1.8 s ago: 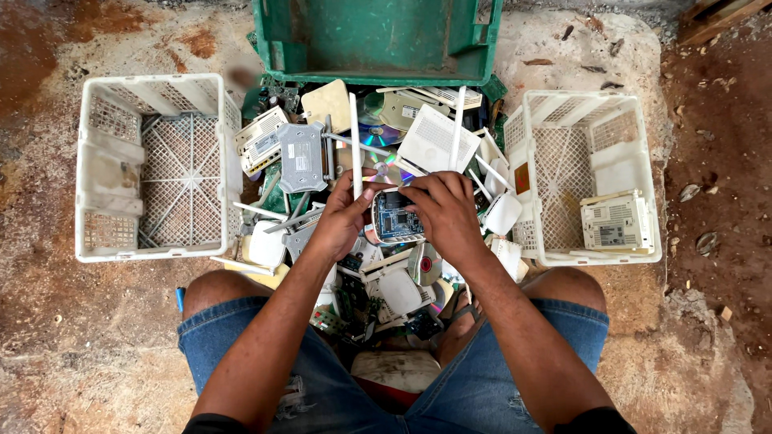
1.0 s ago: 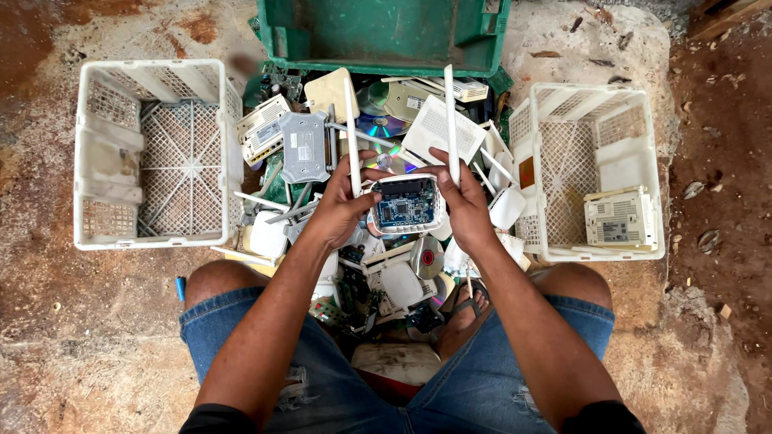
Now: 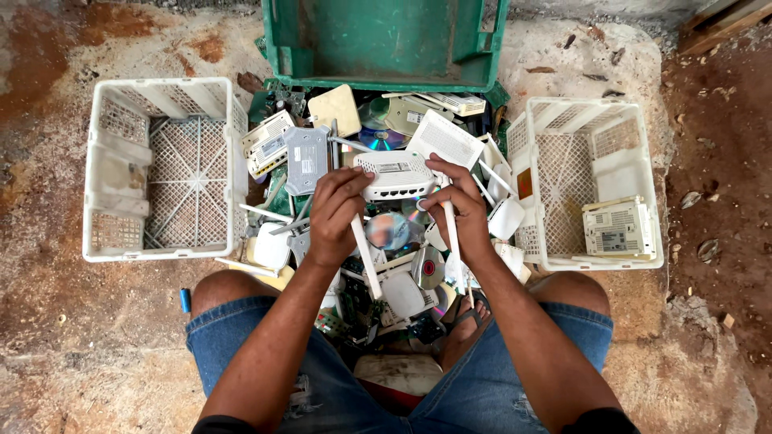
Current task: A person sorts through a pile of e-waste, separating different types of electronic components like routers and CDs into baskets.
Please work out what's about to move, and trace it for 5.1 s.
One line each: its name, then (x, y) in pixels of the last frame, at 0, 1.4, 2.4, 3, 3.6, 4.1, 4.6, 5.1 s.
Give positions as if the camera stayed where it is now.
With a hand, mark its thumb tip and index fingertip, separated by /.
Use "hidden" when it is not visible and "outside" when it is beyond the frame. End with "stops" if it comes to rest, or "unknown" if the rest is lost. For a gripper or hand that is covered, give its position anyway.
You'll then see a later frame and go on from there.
small white router with exposed circuit board: (394, 176) (400, 194) (399, 185) (403, 178) (397, 201) (645, 166) (587, 223) (582, 226)
left hand: (367, 191)/(367, 206) (386, 225)/(387, 190) (387, 212)/(386, 184) (397, 204)/(412, 184) (377, 204)/(364, 183) (386, 221)/(386, 200) (370, 246)/(369, 228) (351, 253)/(352, 236)
right hand: (421, 199)/(423, 200) (416, 226)/(409, 200) (419, 215)/(432, 167) (427, 214)/(425, 188) (422, 202)/(427, 175) (659, 183)/(668, 176) (593, 230)/(604, 239) (583, 240)/(592, 246)

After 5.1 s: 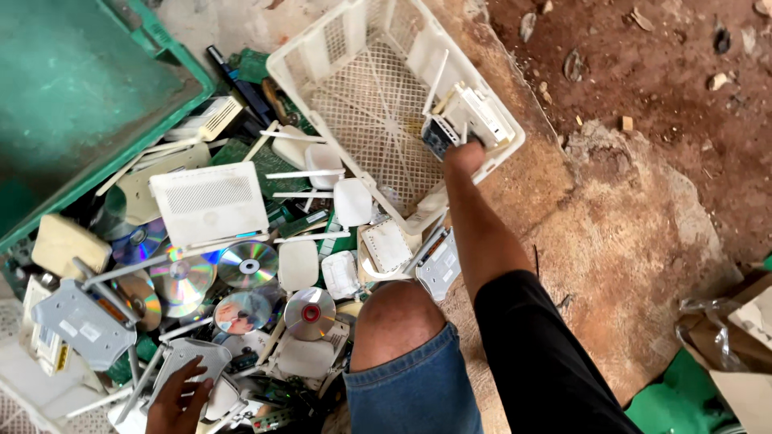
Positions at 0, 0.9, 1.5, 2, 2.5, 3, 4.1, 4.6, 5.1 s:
CD with light blue picture label: (249, 265) (249, 265) (249, 265) (249, 265) (249, 265) (177, 298) outside (66, 376) (148, 203)
left hand: (208, 381)/(200, 358) (211, 385)/(205, 359) (198, 381)/(195, 353) (127, 388)/(122, 371) (128, 380)/(120, 360) (121, 377)/(153, 338) outside (52, 422)/(39, 406) (107, 384)/(115, 363)
right hand: (453, 148)/(465, 147) (465, 157)/(487, 147) (357, 163)/(347, 126) (255, 257)/(230, 249) (228, 257)/(216, 248) (181, 312)/(175, 309) (97, 406)/(95, 417) (123, 364)/(111, 336) (178, 207)/(190, 184)

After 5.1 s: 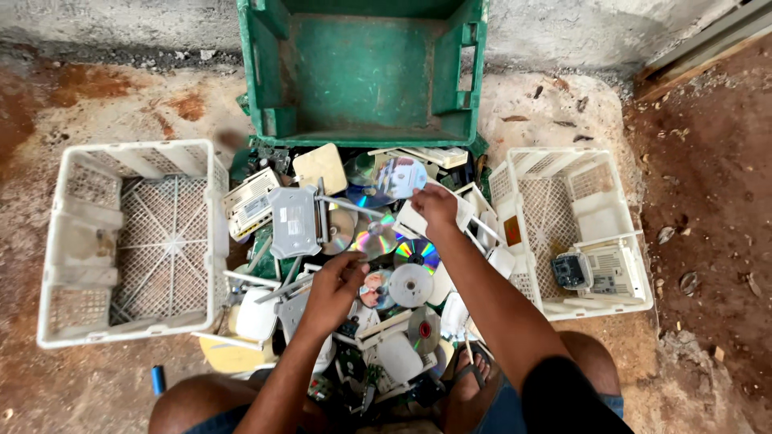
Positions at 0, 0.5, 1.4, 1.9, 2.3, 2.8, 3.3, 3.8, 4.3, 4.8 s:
CD with light blue picture label: (399, 180) (398, 136) (218, 279) (198, 280) stops
white CD with blue lettering: (410, 285) (410, 285) (410, 285) (410, 285) (410, 285) (415, 279) (405, 243) (401, 243) (385, 230) (378, 239)
left hand: (362, 266)/(364, 257) (380, 268)/(381, 258) (350, 353)/(352, 332) (400, 359)/(396, 329) (391, 321)/(388, 316) (381, 320)/(373, 300) (364, 246)/(367, 227) (362, 249)/(369, 255) (355, 242)/(355, 238) (350, 240)/(338, 217)
right hand: (414, 193)/(424, 185) (405, 151)/(416, 143) (234, 271)/(231, 263) (280, 235)/(274, 226) (420, 272)/(422, 261) (414, 282)/(428, 258) (417, 234)/(414, 218) (412, 239)/(416, 250) (417, 223)/(412, 217) (411, 235)/(400, 236)

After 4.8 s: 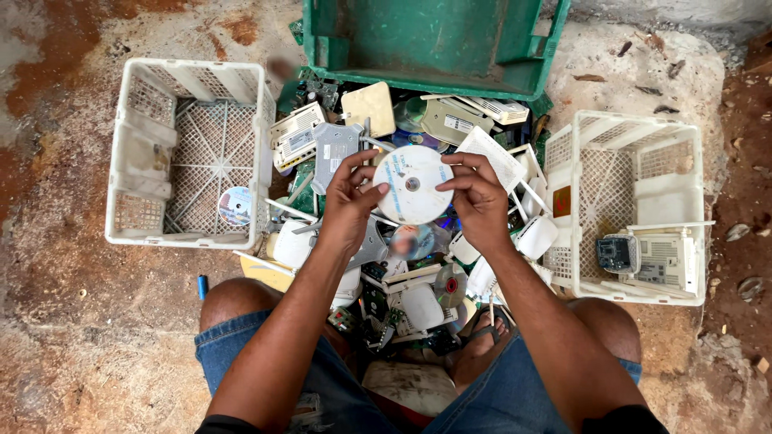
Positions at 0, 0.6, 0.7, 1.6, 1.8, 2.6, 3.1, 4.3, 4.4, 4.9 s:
white CD with blue lettering: (413, 184) (194, 185) (208, 194) (237, 209) stops
white and grey TP-Link router: (368, 245) (368, 245) (368, 245) (368, 245) (358, 248) (411, 210) (449, 149) (431, 151) (427, 161) (415, 189)
left hand: (384, 183)/(375, 157) (189, 207)/(177, 204) (202, 215)/(193, 210) (213, 170)/(205, 166) (270, 150)/(272, 129) (325, 136)/(327, 125) (413, 180)/(362, 127) (392, 169)/(385, 161) (388, 169)/(371, 131) (394, 170)/(384, 130)
right hand: (448, 186)/(437, 185) (425, 232)/(414, 224) (424, 239)/(412, 233) (405, 260)/(395, 244) (379, 265)/(359, 224) (438, 237)/(425, 224) (439, 208)/(436, 179) (459, 178)/(475, 172) (464, 177)/(476, 159) (467, 175)/(515, 123)

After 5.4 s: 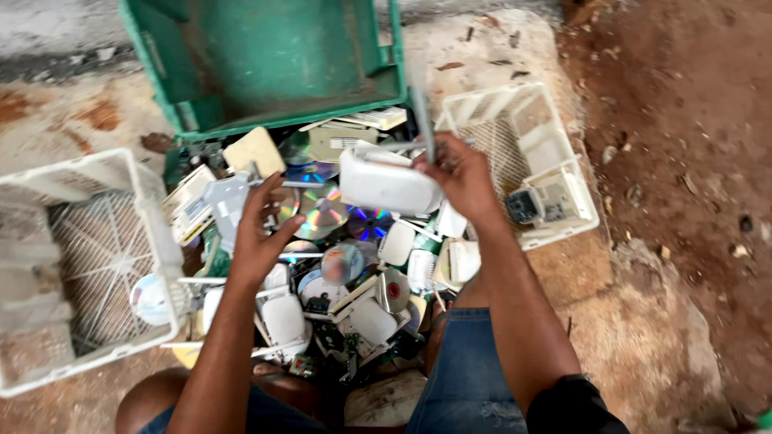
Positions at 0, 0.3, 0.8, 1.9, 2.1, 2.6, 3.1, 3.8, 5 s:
white and grey TP-Link router: (388, 183) (520, 142) (537, 201) (527, 206) stops
square white vented router: (392, 157) (392, 157) (392, 157) (392, 157) (392, 157) (372, 180) (323, 159) (303, 183) (310, 160)
left hand: (304, 219)/(278, 177) (313, 233)/(308, 206) (311, 261)/(309, 246) (326, 260)/(325, 235) (311, 258)/(305, 228) (297, 249)/(277, 207) (299, 213)/(255, 177) (258, 200)/(236, 170) (276, 219)/(248, 173)
right hand: (418, 167)/(423, 140) (562, 142)/(581, 124) (558, 202)/(568, 196) (492, 177)/(499, 162) (425, 181)/(421, 149) (374, 192)/(388, 151) (359, 171)/(371, 150) (378, 180)/(363, 174) (370, 183)/(363, 153)

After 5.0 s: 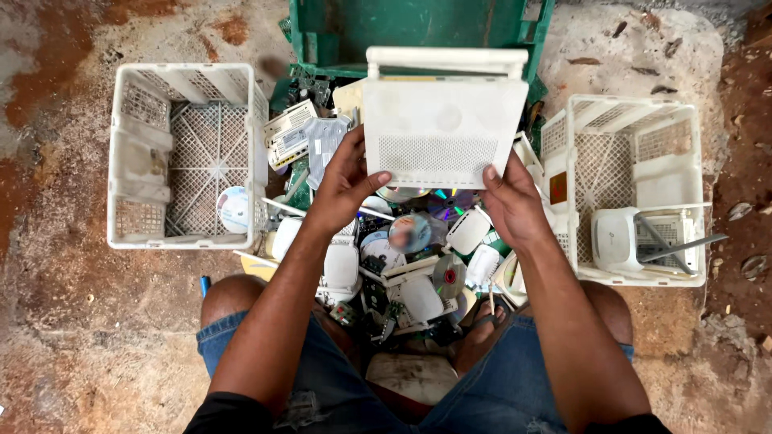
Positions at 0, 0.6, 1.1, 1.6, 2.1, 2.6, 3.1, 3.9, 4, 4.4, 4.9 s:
square white vented router: (442, 127) (432, 194) (438, 189) (432, 190) (431, 190) (411, 156) (427, 160) (652, 213) (634, 224) (613, 234) (610, 232)
left hand: (386, 176)/(375, 124) (386, 168)/(386, 179) (377, 168)/(375, 138) (361, 161)/(362, 127) (361, 162)/(361, 126) (359, 180)/(363, 138) (391, 169)/(390, 149) (392, 193)/(398, 185) (387, 190)/(392, 184) (386, 200)/(391, 194) (392, 198)/(394, 192)
right hand: (487, 167)/(488, 134) (473, 170)/(463, 156) (487, 165)/(479, 148) (497, 164)/(515, 125) (492, 164)/(515, 139) (439, 180)/(449, 174) (466, 159)/(474, 141) (678, 212)/(714, 196) (659, 222)/(690, 209) (620, 240)/(646, 222) (624, 255)/(647, 233)

